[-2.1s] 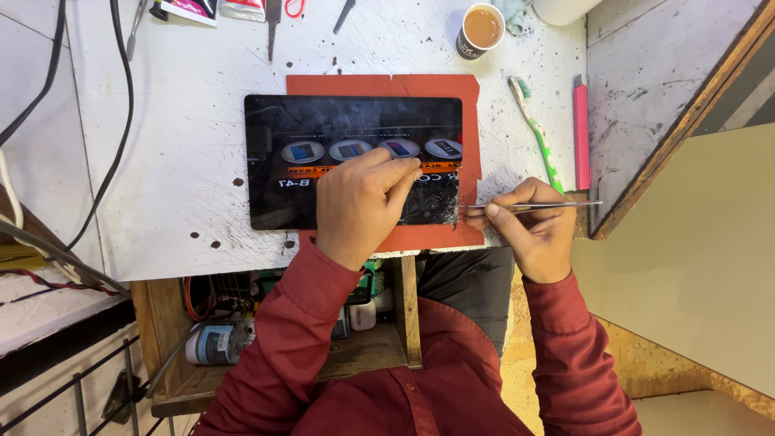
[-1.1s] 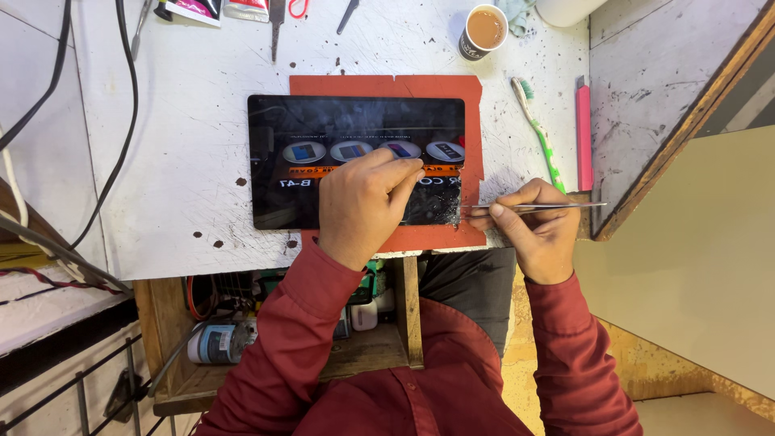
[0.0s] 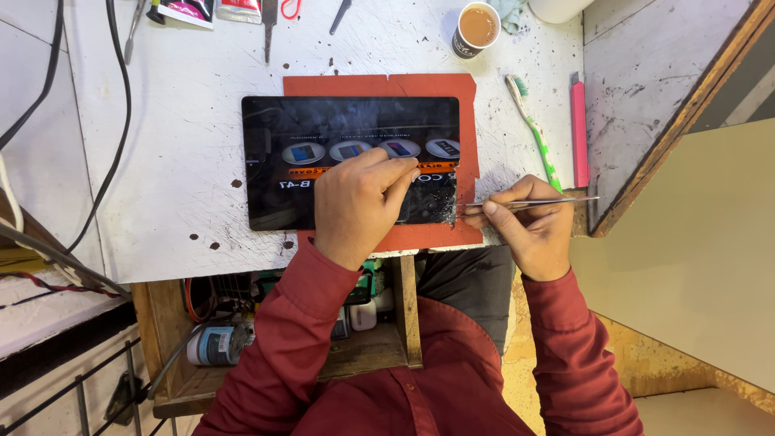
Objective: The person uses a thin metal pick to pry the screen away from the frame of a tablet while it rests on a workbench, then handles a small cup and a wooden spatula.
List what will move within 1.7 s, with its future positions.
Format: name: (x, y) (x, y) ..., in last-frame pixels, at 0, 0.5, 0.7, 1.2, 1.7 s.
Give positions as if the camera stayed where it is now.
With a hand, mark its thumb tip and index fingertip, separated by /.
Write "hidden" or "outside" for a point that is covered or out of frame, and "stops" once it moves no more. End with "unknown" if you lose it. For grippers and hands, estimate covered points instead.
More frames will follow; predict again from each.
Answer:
thin metal pick (tweezers): (527, 202) (527, 204) (529, 203) (548, 206) (552, 272)
right hand: (492, 206)/(498, 207) (491, 206)/(497, 207) (493, 205)/(499, 208) (510, 208)/(519, 211) (518, 248)/(525, 252)

